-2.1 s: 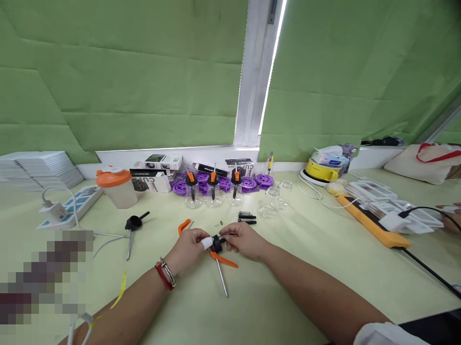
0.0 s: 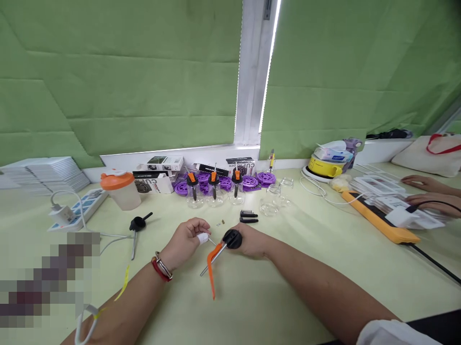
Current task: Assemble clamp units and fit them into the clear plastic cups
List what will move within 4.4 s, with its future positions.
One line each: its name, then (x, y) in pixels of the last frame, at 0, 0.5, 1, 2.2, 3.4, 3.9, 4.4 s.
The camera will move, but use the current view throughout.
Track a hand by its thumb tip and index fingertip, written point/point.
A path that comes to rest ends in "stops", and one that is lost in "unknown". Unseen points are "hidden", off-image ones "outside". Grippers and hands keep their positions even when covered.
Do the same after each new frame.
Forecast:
black pump head with metal spout: (231, 240) (234, 237) hidden (234, 234) (239, 224) (238, 223) (233, 224)
orange lever handle: (211, 271) (219, 269) hidden (235, 259) (232, 252) (218, 247) (188, 226)
short metal piston rod: (212, 241) (214, 244) (215, 241) (197, 226) hidden (198, 223) (198, 223)
left hand: (212, 236)/(210, 230) (209, 241)/(217, 247) (206, 238)/(215, 244) (198, 231)/(193, 231) (211, 228)/(211, 229) (214, 233)/(215, 235) (179, 219)/(179, 221)
right hand: (224, 253)/(229, 253) (229, 247)/(235, 245) unknown

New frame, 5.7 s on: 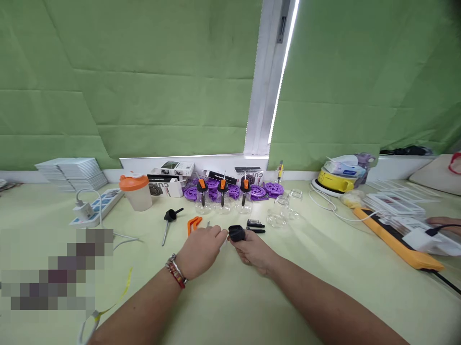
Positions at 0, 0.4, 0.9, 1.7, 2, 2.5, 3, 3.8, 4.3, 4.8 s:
black pump head with metal spout: (236, 233) (160, 201) (155, 215) stops
clear plastic bottle: (244, 203) (244, 203) (244, 203) (257, 195) (222, 255) (191, 242) (190, 243) (188, 246) (194, 269) (194, 271)
black pump head with orange lever: (246, 186) (246, 186) (246, 186) (256, 179) (216, 220) (184, 214) (184, 214) (185, 216) (201, 231) (200, 230)
black plastic tube: (243, 200) (243, 200) (243, 200) hidden hidden (188, 241) (189, 241) (188, 244) (194, 267) (193, 268)
left hand: (216, 241)/(224, 236) (164, 215)/(165, 215) (157, 228)/(158, 227) (187, 213)/(187, 202) (220, 236)/(217, 208) (190, 211)/(190, 210) (188, 211)/(188, 209) (191, 213)/(193, 213) (208, 226)/(211, 229) (206, 227)/(209, 228)
right hand: (229, 239)/(231, 241) (229, 239)/(226, 232) (240, 221)/(239, 213) (248, 187)/(256, 172) (216, 236)/(219, 208) (234, 230)/(228, 232) unknown

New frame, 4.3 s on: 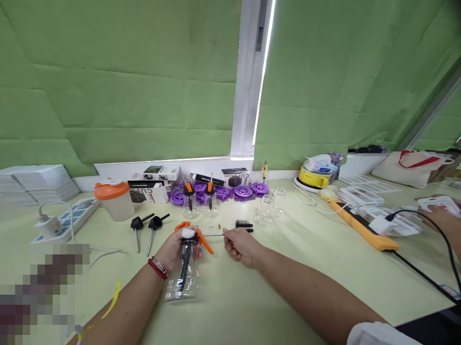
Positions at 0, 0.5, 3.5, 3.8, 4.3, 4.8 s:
clear plastic bottle: (183, 278) (184, 279) (174, 262) (189, 252) (212, 238) (214, 236)
black pump head with orange lever: (189, 237) (188, 236) (167, 226) (173, 224) (186, 228) (189, 230)
black plastic tube: (183, 276) (183, 276) (174, 257) (188, 248) (211, 236) (210, 234)
left hand: (196, 231)/(200, 234) (195, 232)/(198, 233) (171, 220)/(178, 215) (172, 217)/(177, 214) (190, 219)/(189, 229) (189, 218)/(190, 229)
right hand: (223, 228)/(226, 242) (220, 228)/(221, 236) (224, 230)/(220, 232) (215, 226)/(216, 235) (221, 226)/(217, 225) (222, 232)/(217, 219)

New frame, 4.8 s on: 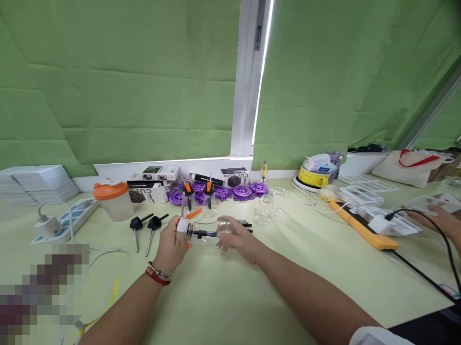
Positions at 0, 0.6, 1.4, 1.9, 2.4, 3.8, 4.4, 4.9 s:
clear plastic bottle: (212, 236) (212, 234) (252, 212) (272, 214) (255, 201) stops
black pump head with orange lever: (187, 230) (185, 231) (170, 226) (174, 226) (179, 228) (199, 240) stops
black plastic tube: (209, 234) (209, 231) (193, 218) (198, 220) (205, 222) (216, 236) stops
left hand: (187, 218)/(189, 229) (183, 215)/(187, 229) (167, 214)/(167, 221) (172, 215)/(174, 221) (179, 215)/(181, 225) (201, 244)/(198, 247) stops
right hand: (220, 232)/(215, 219) (219, 246)/(207, 239) (249, 225)/(258, 203) (267, 222)/(278, 212) (250, 228)/(256, 210) (214, 238)/(211, 229) (212, 238)/(210, 228) (213, 237)/(212, 233)

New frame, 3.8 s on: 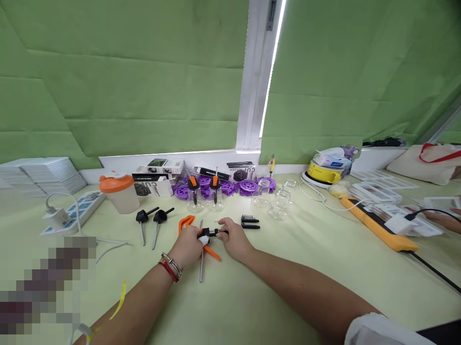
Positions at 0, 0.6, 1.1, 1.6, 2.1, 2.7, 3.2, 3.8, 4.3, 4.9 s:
black pump head with orange lever: (205, 235) (203, 234) (205, 233) (204, 234) (204, 234) (204, 234) (203, 234) (201, 246) (206, 249) hidden
black plastic tube: (223, 232) (222, 232) (222, 231) (222, 232) (223, 232) (223, 232) (223, 232) (229, 237) (235, 232) (239, 231)
left hand: (207, 239)/(204, 243) (206, 237)/(204, 241) (209, 238)/(205, 241) (208, 238)/(204, 241) (208, 238)/(204, 241) (208, 238)/(204, 241) (206, 238)/(202, 241) (201, 256)/(202, 247) (221, 255)/(219, 226) (227, 250)/(223, 227)
right hand: (220, 234)/(217, 225) (218, 233)/(216, 223) (219, 233)/(218, 229) (219, 234)/(219, 231) (220, 233)/(220, 231) (219, 233)/(219, 230) (220, 234)/(221, 229) (231, 242)/(230, 238) (238, 233)/(238, 236) (242, 231)/(242, 232)

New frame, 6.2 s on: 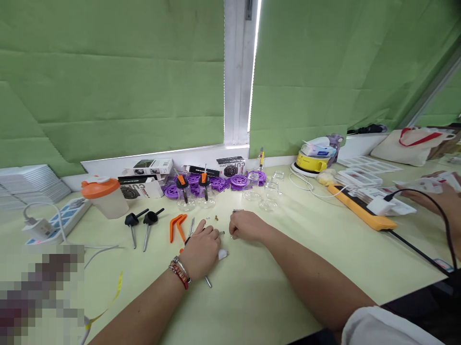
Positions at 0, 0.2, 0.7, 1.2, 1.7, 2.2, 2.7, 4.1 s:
small metal spring: (222, 233) (222, 233) (222, 233) (229, 220) (236, 210) (241, 201) (242, 209) hidden
left hand: (224, 249)/(218, 250) (224, 248)/(218, 249) (220, 247)/(217, 249) (212, 246)/(216, 251) (210, 246)/(216, 247) (211, 244)/(218, 245) (211, 247)/(217, 249) (195, 236)/(184, 242)
right hand: (236, 237)/(231, 238) (234, 239)/(229, 239) (233, 236)/(231, 241) (224, 238)/(223, 241) (219, 237)/(219, 237) (247, 205)/(244, 208) (247, 209)/(245, 211) (231, 218)/(227, 221)

